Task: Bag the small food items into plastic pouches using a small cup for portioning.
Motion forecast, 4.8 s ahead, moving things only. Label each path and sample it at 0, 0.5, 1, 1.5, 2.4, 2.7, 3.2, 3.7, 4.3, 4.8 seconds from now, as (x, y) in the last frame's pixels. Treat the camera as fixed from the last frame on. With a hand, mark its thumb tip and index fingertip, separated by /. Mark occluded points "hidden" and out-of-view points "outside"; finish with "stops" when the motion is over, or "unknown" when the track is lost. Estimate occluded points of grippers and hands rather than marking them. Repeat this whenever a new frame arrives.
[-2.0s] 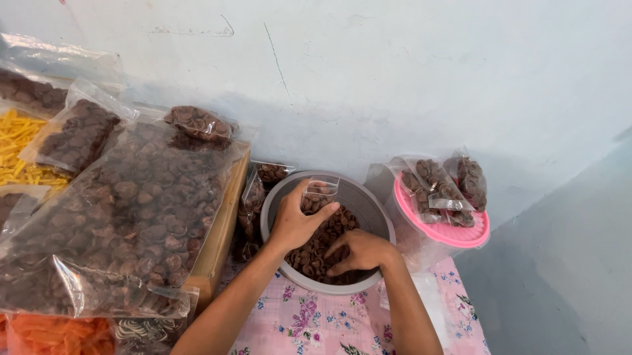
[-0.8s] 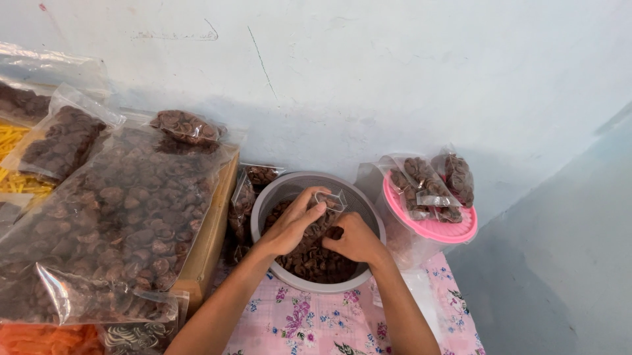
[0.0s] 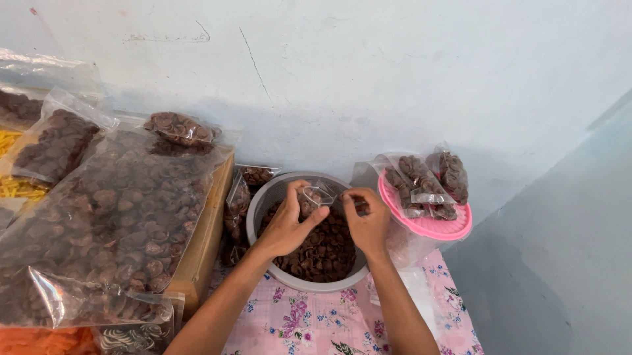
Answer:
small clear plastic pouch of brown snacks: (314, 202) (319, 211) (311, 202) (309, 209) (313, 211) (313, 210) (318, 219) (301, 205) stops
left hand: (330, 206)/(312, 189) (338, 229)/(323, 191) (332, 212)/(311, 179) (334, 220)/(307, 199) (336, 227)/(310, 192) (328, 228)/(309, 188) (330, 239)/(316, 191) (328, 211)/(300, 188) (323, 209)/(297, 185) (330, 224)/(307, 186)
right hand: (349, 196)/(344, 196) (337, 200)/(330, 194) (317, 243)/(317, 235) (320, 273)/(316, 254) (322, 240)/(316, 239) (332, 207)/(328, 205) (340, 207)/(336, 198) (315, 253)/(314, 244) (316, 272)/(317, 259) (315, 276)/(313, 263)

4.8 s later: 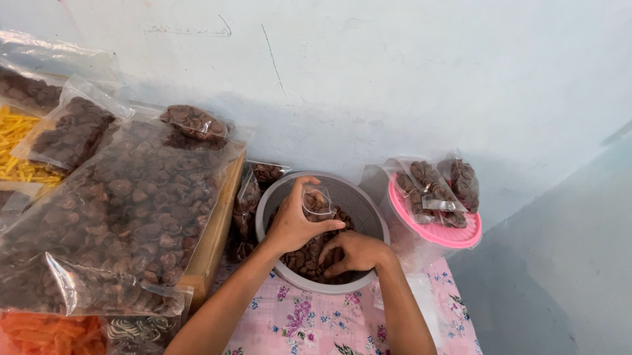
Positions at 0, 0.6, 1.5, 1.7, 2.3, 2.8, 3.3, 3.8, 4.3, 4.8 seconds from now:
small clear plastic pouch of brown snacks: (316, 206) (323, 210) (325, 212) (325, 214) (324, 214) (321, 208) (304, 199) (301, 199) (307, 196) (306, 194)
left hand: (341, 224)/(318, 186) (341, 222)/(331, 198) (344, 228)/(329, 202) (346, 232)/(333, 206) (346, 234)/(330, 204) (344, 225)/(324, 199) (316, 192)/(297, 177) (317, 191)/(299, 186) (324, 199)/(305, 171) (320, 201)/(305, 169)
right hand: (321, 276)/(320, 263) (321, 264)/(321, 256) (350, 193)/(355, 187) (341, 200)/(346, 194) (346, 203)/(337, 213) (345, 202)/(334, 206) (319, 274)/(318, 250) (318, 278)/(315, 265) (321, 278)/(317, 268) (315, 239)/(316, 236)

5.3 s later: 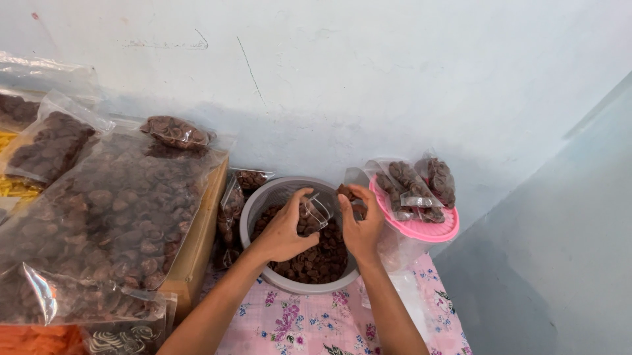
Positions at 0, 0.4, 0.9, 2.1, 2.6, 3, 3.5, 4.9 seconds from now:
small clear plastic pouch of brown snacks: (310, 217) (312, 218) (311, 221) (291, 203) (291, 203) (293, 203) (294, 203) (308, 216)
left hand: (320, 236)/(313, 190) (315, 240)/(310, 197) (317, 239)/(312, 198) (302, 211)/(287, 183) (304, 212)/(289, 183) (305, 214)/(289, 184) (306, 211)/(293, 183) (311, 227)/(312, 200)
right hand: (344, 194)/(352, 184) (332, 198)/(332, 190) (334, 202)/(328, 186) (309, 268)/(308, 247) (308, 284)/(308, 266) (305, 280)/(306, 271) (303, 245)/(313, 246) (329, 203)/(329, 200)

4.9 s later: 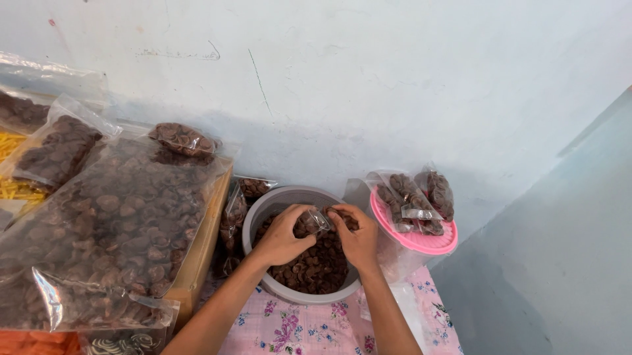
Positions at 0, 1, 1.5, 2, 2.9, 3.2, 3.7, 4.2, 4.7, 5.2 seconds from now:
small clear plastic pouch of brown snacks: (311, 224) (309, 226) (309, 222) (309, 226) (303, 213) (302, 212) (300, 213) (303, 213) (306, 220) (302, 220)
left hand: (315, 235)/(316, 208) (315, 238)/(319, 203) (317, 225)/(315, 200) (323, 236)/(315, 198) (320, 220)/(309, 199) (320, 221)/(309, 206) (312, 212)/(308, 201) (319, 214)/(316, 204) (327, 237)/(307, 211) (317, 216)/(316, 216)
right hand: (332, 212)/(332, 209) (329, 216)/(327, 209) (330, 211)/(324, 213) (321, 219)/(317, 215) (308, 286)/(308, 267) (316, 293)/(308, 281) (323, 289)/(308, 288) (325, 287)/(311, 288) (325, 293)/(309, 284) (321, 292)/(312, 289)

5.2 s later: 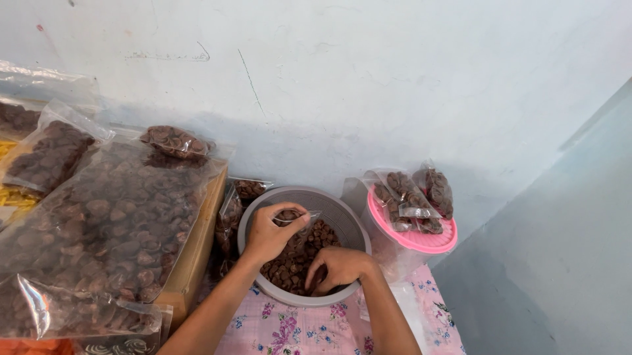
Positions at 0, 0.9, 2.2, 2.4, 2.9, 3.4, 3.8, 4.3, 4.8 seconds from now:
small clear plastic pouch of brown snacks: (293, 221) (297, 223) (292, 213) (291, 212) (295, 215) (301, 215) (317, 233) stops
left hand: (308, 216)/(308, 216) (317, 236)/(309, 215) (303, 213)/(289, 188) (312, 227)/(289, 187) (315, 231)/(298, 190) (313, 227)/(305, 199) (332, 257)/(329, 230) (334, 260)/(330, 227) (331, 258)/(327, 233)
right hand: (316, 293)/(306, 290) (312, 296)/(304, 289) (314, 292)/(304, 289) (309, 294)/(304, 289) (304, 285)/(304, 281) (333, 219)/(333, 217) (342, 213)/(337, 207) (330, 219)/(329, 213) (332, 218)/(330, 220)

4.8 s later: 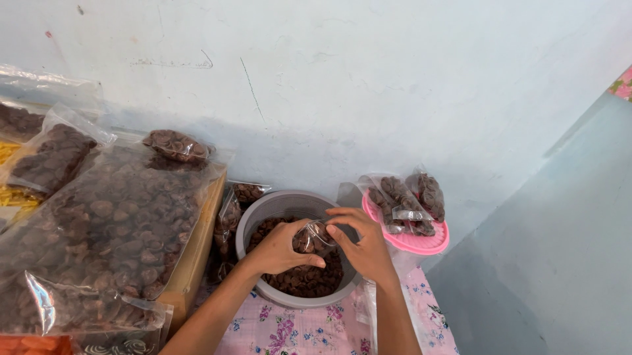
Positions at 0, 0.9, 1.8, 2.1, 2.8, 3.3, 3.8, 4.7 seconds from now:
left hand: (327, 263)/(323, 238) (328, 264)/(322, 242) (329, 262)/(319, 243) (330, 265)/(323, 241) (326, 265)/(324, 240) (323, 252)/(323, 234) (323, 248)/(319, 227) (320, 242)/(317, 222)
right hand: (328, 224)/(326, 226) (324, 228)/(315, 232) (322, 227)/(311, 228) (312, 238)/(305, 242) (309, 243)/(303, 238) (311, 235)/(305, 232) (331, 219)/(318, 225) (326, 225)/(316, 230)

